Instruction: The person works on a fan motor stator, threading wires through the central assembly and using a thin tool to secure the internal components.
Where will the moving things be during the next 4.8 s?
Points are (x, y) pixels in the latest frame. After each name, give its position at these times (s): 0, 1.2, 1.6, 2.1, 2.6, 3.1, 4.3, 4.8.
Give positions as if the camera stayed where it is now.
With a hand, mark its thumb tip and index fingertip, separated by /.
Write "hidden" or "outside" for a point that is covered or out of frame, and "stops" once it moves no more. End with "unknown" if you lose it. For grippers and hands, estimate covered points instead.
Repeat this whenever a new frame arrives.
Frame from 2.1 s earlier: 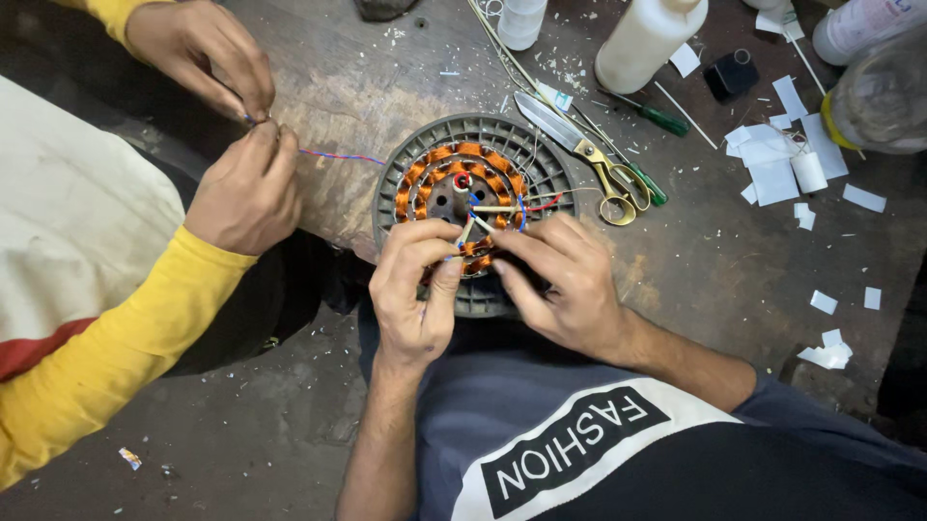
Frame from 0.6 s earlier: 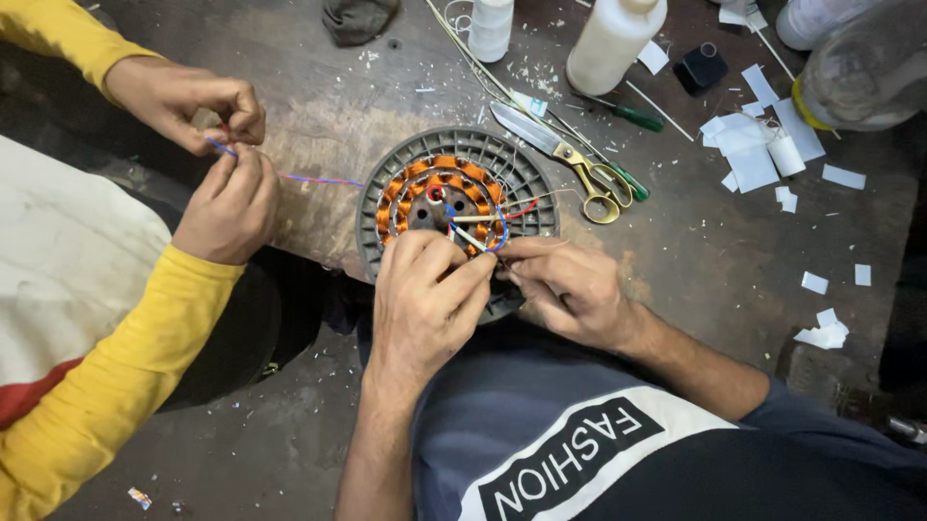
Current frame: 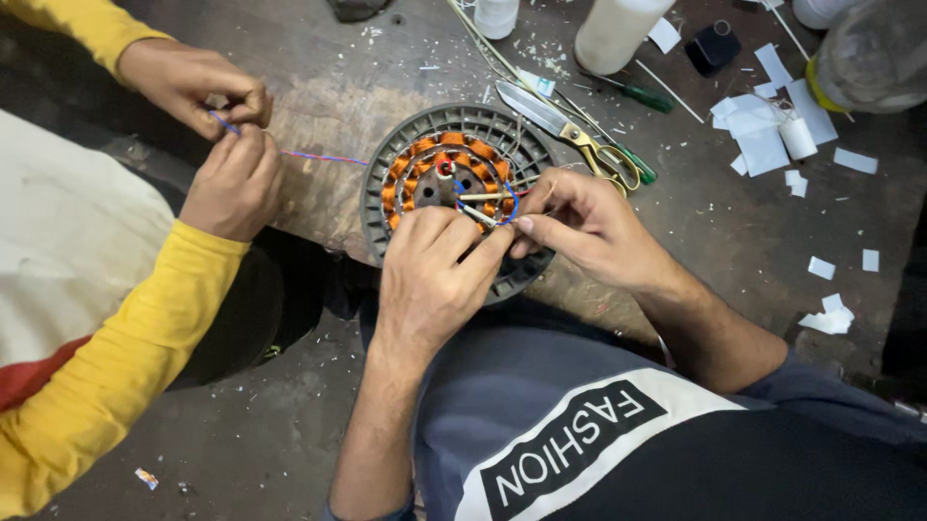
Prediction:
sleeved red and blue lead wires: (500, 220) (509, 222) (509, 225) (501, 224) (499, 234) (501, 237) (494, 246) (481, 227)
left hand: (495, 255)/(508, 227) (503, 252)/(504, 237) (503, 255)/(502, 243) (502, 259)/(500, 246) (502, 268)/(498, 258) (503, 270)/(500, 258) (501, 263)/(489, 239) (486, 253)/(482, 246)
right hand: (528, 224)/(529, 225) (527, 256)/(526, 245) (526, 236)/(530, 226) (521, 247)/(524, 237) (526, 267)/(526, 255) (530, 267)/(532, 254) (539, 256)/(537, 243) (500, 260)/(494, 239)

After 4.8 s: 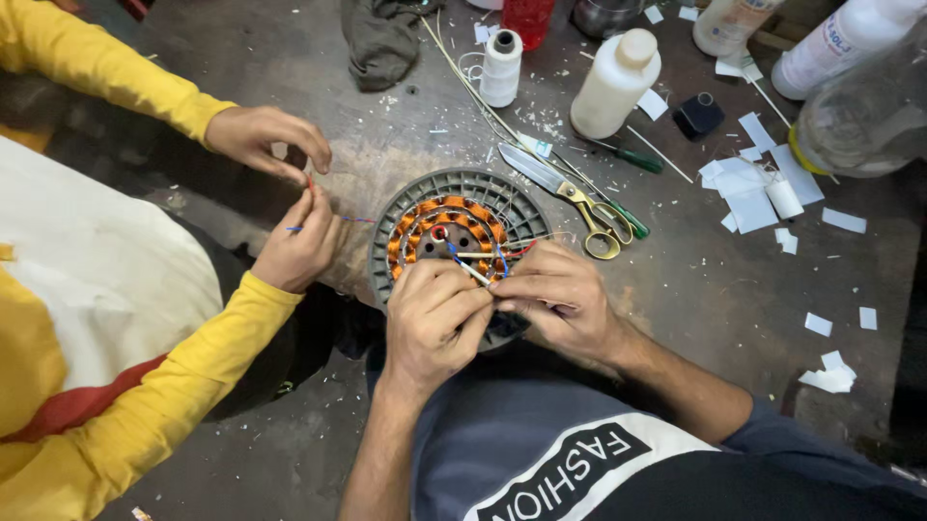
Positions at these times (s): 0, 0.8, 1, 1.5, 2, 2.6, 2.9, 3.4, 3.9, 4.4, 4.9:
sleeved red and blue lead wires: (487, 278) (471, 294) (465, 285) (482, 252) (499, 252) (497, 253) (499, 255) (495, 256) (503, 263) stops
left hand: (490, 302)/(487, 296) (456, 326)/(443, 314) (446, 326)/(439, 325) (487, 312)/(496, 294) (497, 304)/(516, 265) (497, 300)/(499, 284) (493, 288)/(485, 283) (490, 287)/(481, 279) (496, 305)/(490, 297) (491, 289)/(488, 274) (483, 281)/(480, 274)
right hand: (503, 309)/(498, 289) (500, 320)/(525, 287) (499, 302)/(502, 290) (494, 200)/(497, 183) (516, 308)/(518, 280) (536, 282)/(543, 272) (525, 294)/(529, 277) (508, 264)/(515, 239) (514, 273)/(524, 264) (533, 277)/(529, 265) (519, 273)/(520, 260)

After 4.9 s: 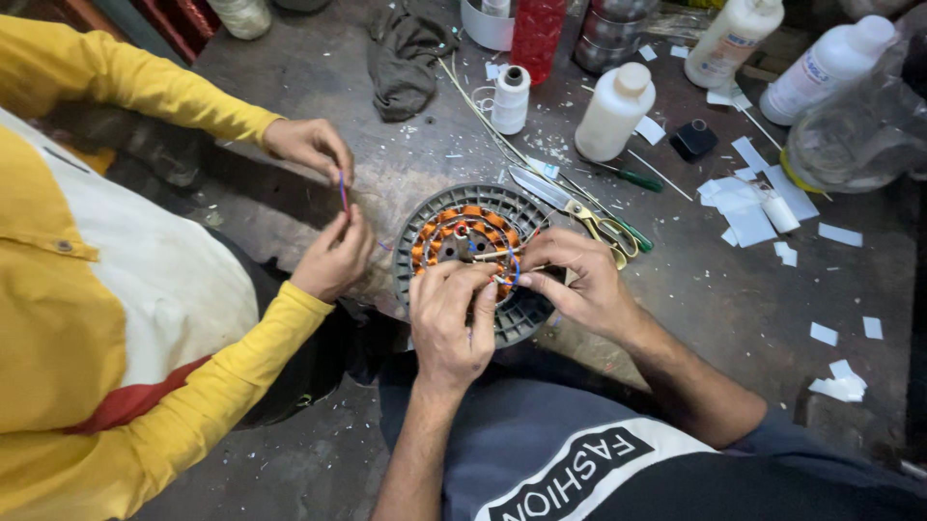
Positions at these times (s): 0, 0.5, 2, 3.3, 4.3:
sleeved red and blue lead wires: (511, 276) (508, 261) (527, 251) (534, 250) (536, 245)
left hand: (493, 285)/(490, 278) (496, 287)/(492, 277) (530, 279)/(535, 268) stops
right hand: (526, 280)/(526, 268) (522, 278)/(516, 263) (559, 280)/(559, 268) (554, 277)/(552, 264) (559, 236)/(556, 243)

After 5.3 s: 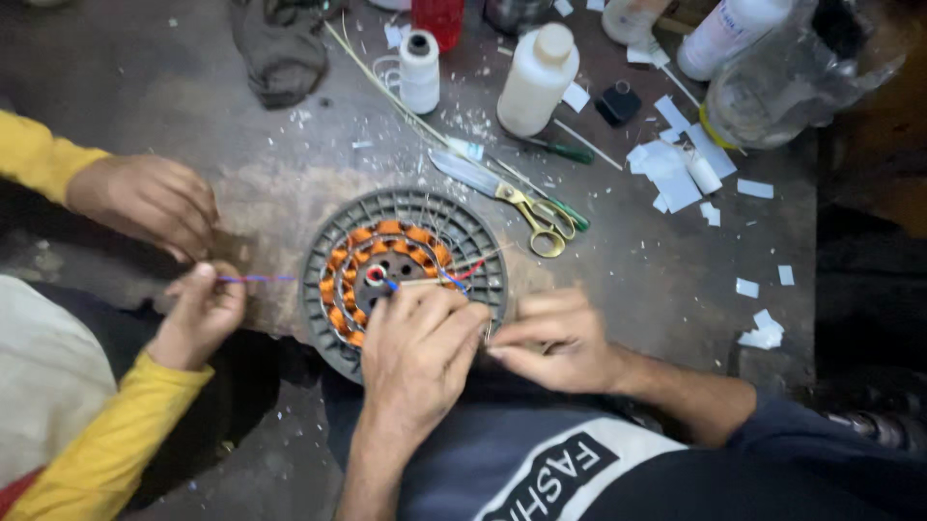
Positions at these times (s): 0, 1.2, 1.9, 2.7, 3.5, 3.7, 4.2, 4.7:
brass-handled scissors: (505, 191) (505, 191) (505, 191) (505, 191) (505, 191) (494, 181) (557, 234) (530, 349)
sleeved red and blue lead wires: (471, 300) (455, 295) (454, 297) (464, 300) (447, 292) (441, 295) (406, 317) (416, 324)
left hand: (475, 324)/(477, 306) (486, 332)/(485, 318) (490, 334)/(485, 317) (475, 333)/(468, 311) (479, 325)/(466, 312) (474, 316)/(472, 315) (429, 360)/(423, 360) (450, 367)/(443, 365)
right hand: (496, 332)/(497, 321) (496, 340)/(494, 332) (499, 344)/(498, 335) (516, 360)/(497, 294) (525, 278)/(547, 278) (489, 202)/(500, 183) (541, 227)/(536, 185) (489, 366)/(467, 355)

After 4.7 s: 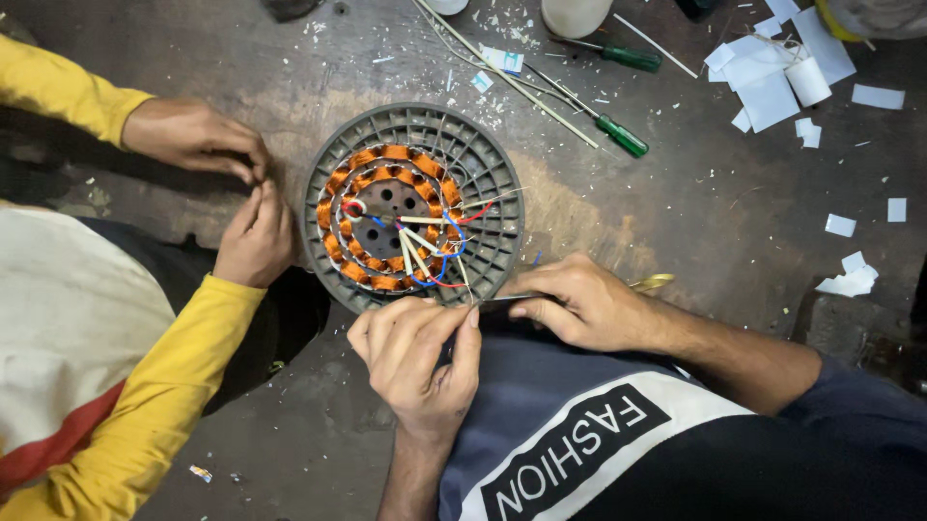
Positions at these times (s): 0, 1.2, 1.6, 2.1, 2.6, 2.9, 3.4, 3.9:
brass-handled scissors: (565, 292) (586, 275) (565, 245) (562, 243) (564, 251) (560, 264) (583, 248) (580, 252)
left hand: (475, 310)/(465, 308) (460, 275)/(458, 264) (486, 308)/(481, 314) (485, 311)/(473, 312) (480, 307)/(470, 310) (479, 310)/(470, 314) (471, 339)/(460, 336) (482, 333)/(469, 332)
right hand: (521, 307)/(499, 295) (538, 284)/(524, 275) (507, 280)/(498, 279) (499, 286)/(488, 277) (491, 289)/(505, 276) (498, 292)/(489, 286) (485, 300)/(486, 287) (485, 297)/(485, 282)

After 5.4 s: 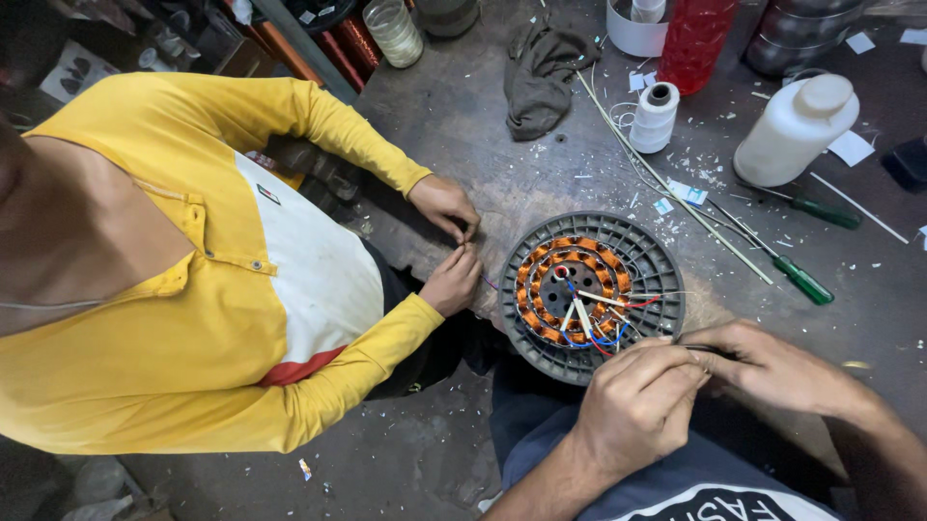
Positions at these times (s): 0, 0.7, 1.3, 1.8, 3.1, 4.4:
brass-handled scissors: (753, 359) (795, 318) (769, 305) (792, 310) (813, 310) (785, 339)
sleeved red and blue lead wires: (603, 330) (577, 348) (586, 351) (581, 349) (569, 335) (594, 382)
left hand: (700, 384)/(697, 375) (700, 389)/(704, 384) (699, 393)/(699, 386) (703, 381)/(699, 375) (673, 238)/(687, 230) (454, 145)/(464, 136)
right hand: (698, 359)/(678, 339) (687, 340)/(683, 335) (669, 359)/(679, 345) (687, 360)/(682, 343) (681, 289)/(679, 266) (693, 296)/(695, 295)

